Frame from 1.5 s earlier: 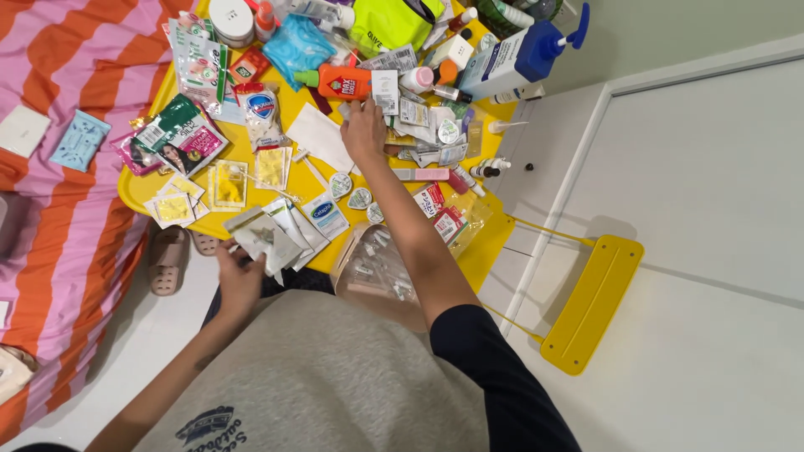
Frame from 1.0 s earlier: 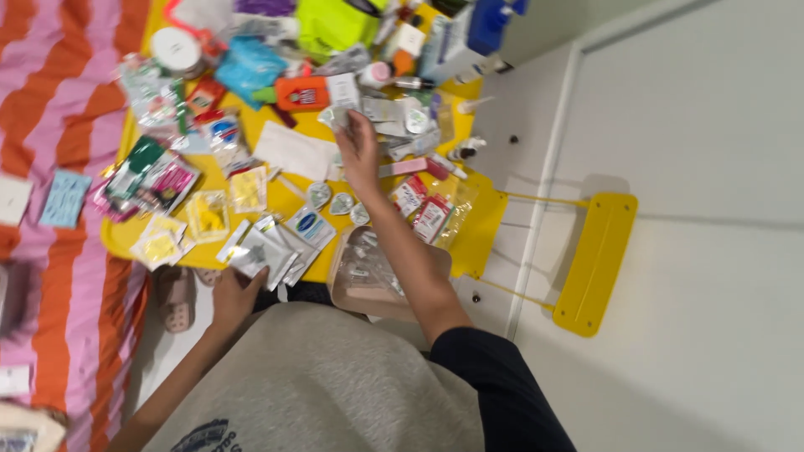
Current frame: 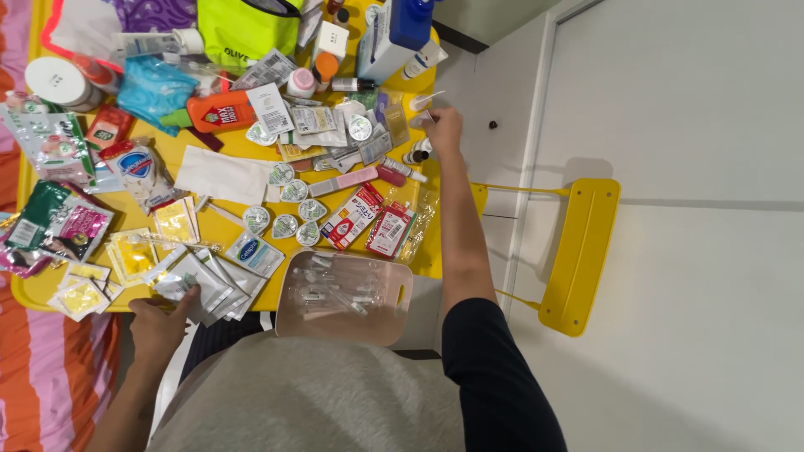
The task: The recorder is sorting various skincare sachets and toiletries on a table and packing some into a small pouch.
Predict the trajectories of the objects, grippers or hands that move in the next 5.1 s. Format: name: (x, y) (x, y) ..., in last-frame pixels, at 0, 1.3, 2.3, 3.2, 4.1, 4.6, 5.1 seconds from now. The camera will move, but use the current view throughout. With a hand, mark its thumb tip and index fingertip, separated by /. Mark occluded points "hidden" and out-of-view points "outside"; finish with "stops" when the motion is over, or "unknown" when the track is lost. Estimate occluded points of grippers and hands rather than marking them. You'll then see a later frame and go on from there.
orange bottle with green cap: (220, 112) (220, 112) (202, 113) (353, 207) (474, 25) (459, 25) (459, 25)
silver foil sachet: (188, 281) (228, 277) stops
small clear tube: (422, 121) (438, 117) stops
dark red slim stick: (207, 138) hidden outside (3, 418) stops
left hand: (196, 293)/(153, 306) (179, 133)/(186, 142) outside (194, 270)/(173, 252) (305, 207)/(295, 195) (324, 96)/(319, 68) (215, 62)/(192, 18)
right hand: (422, 121)/(427, 112) (256, 175)/(251, 157) (215, 131)/(207, 94) (349, 214)/(389, 186) (463, 27)/(477, 17) (474, 41)/(478, 6) (475, 96)/(481, 68)

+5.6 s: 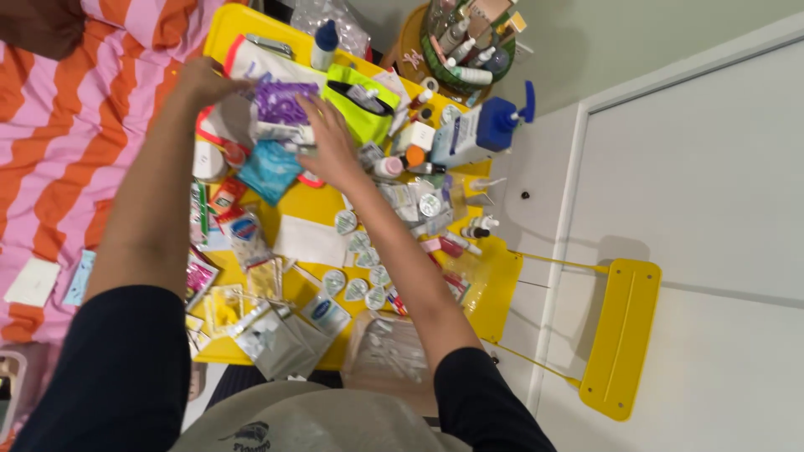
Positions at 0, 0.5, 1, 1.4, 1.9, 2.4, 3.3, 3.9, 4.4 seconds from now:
white laundry zip pouch: (258, 78) (275, 80) (240, 60) (161, 31) (184, 200) (198, 364) outside outside outside
purple packet: (285, 103) (289, 120) (284, 122) (272, 110) (282, 111) stops
white labelled cream tube: (281, 132) (276, 135) (270, 137) stops
left hand: (246, 87)/(218, 73) (262, 72)/(267, 63) (212, 38)/(214, 23) (88, 2)/outside (72, 117)/(36, 70) (113, 308)/(90, 252) outside outside outside
right hand: (301, 159)/(300, 98) (292, 137)/(289, 102) (295, 133)/(288, 103) (280, 127)/(278, 96) (311, 179)/(276, 173) (267, 355)/(286, 339) outside outside (286, 438)/(252, 430)

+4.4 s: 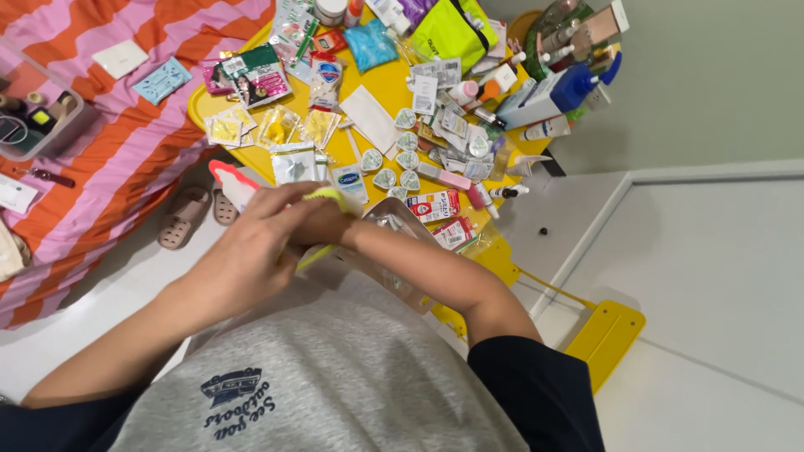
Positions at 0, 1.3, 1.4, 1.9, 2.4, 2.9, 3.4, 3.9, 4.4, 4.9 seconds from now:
white laundry zip pouch: (270, 207) (221, 147) (188, 102) outside outside outside outside outside outside outside
clear cylindrical brush case: hidden (453, 26) outside outside outside stops
round white mini fan with cord: hidden (230, 153) (212, 116) outside outside outside outside outside outside outside
left hand: (281, 254)/(323, 197) (160, 164)/(175, 73) (120, 116)/(130, 19) outside outside outside outside outside outside outside
right hand: (280, 237)/(258, 212) (511, 24)/outside outside outside outside outside (225, 12)/(227, 4) outside outside outside

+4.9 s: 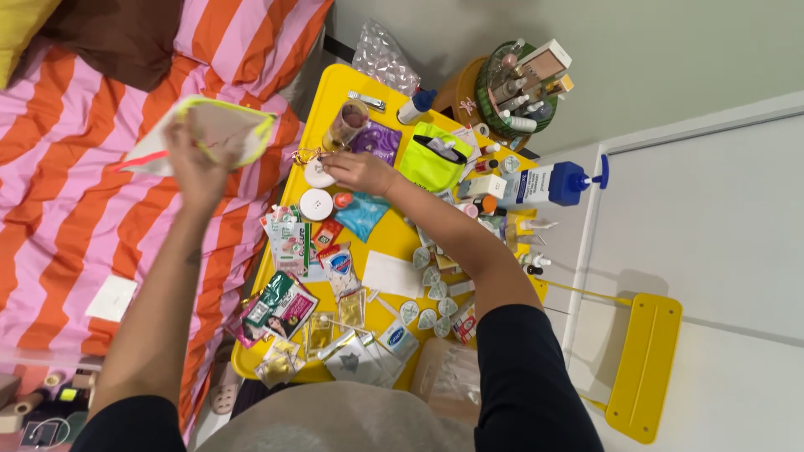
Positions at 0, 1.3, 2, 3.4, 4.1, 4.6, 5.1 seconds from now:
white laundry zip pouch: (214, 134) (276, 134) (130, 283) outside outside outside outside
left hand: (233, 155)/(190, 112) (279, 165)/(253, 132) (86, 320)/(72, 284) outside outside outside outside
right hand: (336, 182)/(325, 170) (370, 192)/(359, 182) (338, 343)/(337, 333) outside outside outside outside

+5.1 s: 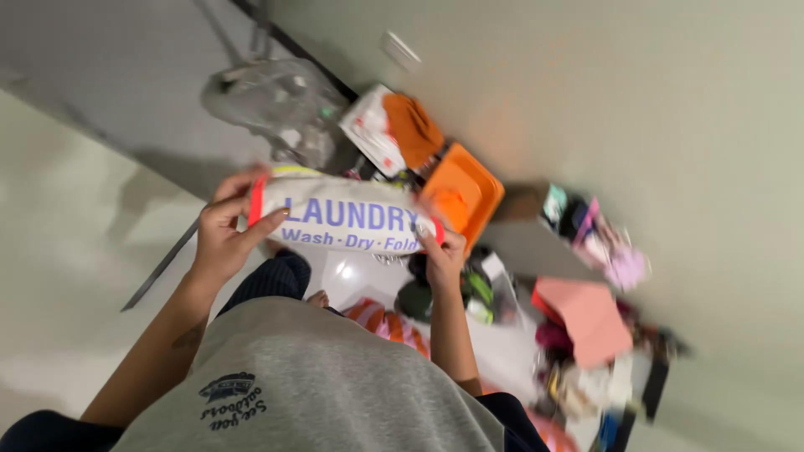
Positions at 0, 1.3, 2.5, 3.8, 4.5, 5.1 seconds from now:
white laundry zip pouch: (345, 216) outside hidden hidden hidden hidden
left hand: (282, 217)/(275, 212) outside (91, 34)/(86, 39) outside outside outside
right hand: (419, 232)/(417, 227) outside (55, 30)/(69, 52) outside outside outside

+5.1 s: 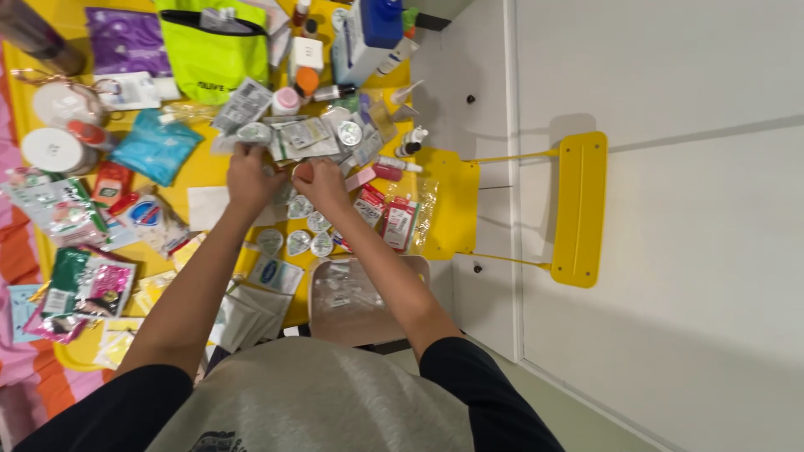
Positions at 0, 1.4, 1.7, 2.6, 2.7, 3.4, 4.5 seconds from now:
small white tube: hidden (401, 121) (472, 81) (414, 45) stops
small round pink pot: (303, 172) (396, 69) stops
purple and green sachet pack: hidden (375, 96) (375, 96) hidden hidden (373, 100) (387, 172)
white barcode sachet: (231, 143) (203, 151) stops
left hand: (284, 174)/(267, 152) (384, 149)/(374, 132) (436, 119)/(422, 95) (369, 98)/(374, 70) (370, 93)/(371, 68) (361, 88)/(366, 78) (364, 143)/(363, 144)
right hand: (296, 177)/(310, 170) (452, 64)/(445, 62) (444, 93)/(443, 74) (408, 56)/(408, 40) (406, 59)/(405, 42) (426, 128)/(421, 122) (431, 204)/(435, 202)

